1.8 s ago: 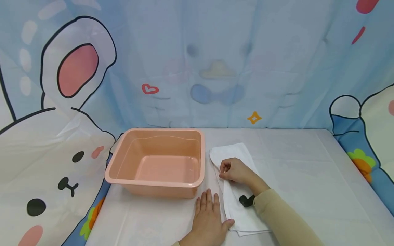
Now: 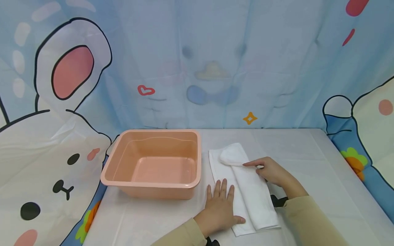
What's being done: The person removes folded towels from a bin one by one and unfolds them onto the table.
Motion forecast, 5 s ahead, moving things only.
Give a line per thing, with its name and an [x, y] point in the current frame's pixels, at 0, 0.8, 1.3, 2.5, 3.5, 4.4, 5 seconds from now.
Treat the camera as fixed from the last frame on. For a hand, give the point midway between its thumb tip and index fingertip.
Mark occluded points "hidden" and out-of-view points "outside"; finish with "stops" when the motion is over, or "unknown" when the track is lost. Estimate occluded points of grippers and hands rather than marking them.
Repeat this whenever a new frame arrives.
white towel: [243, 189] [248, 189] [250, 190] [255, 193] [252, 191] stops
left hand: [250, 200] [242, 198] [237, 198] [226, 197] [230, 197] [257, 177] [258, 170]
right hand: [260, 166] [278, 168] [287, 169] [302, 176] [308, 177] [257, 177] [258, 171]

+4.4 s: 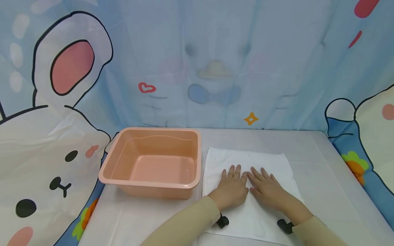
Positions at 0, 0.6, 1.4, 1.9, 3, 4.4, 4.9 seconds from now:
right hand: [257, 179] [258, 172] [262, 163] [269, 159] [272, 158] [262, 184] [272, 197]

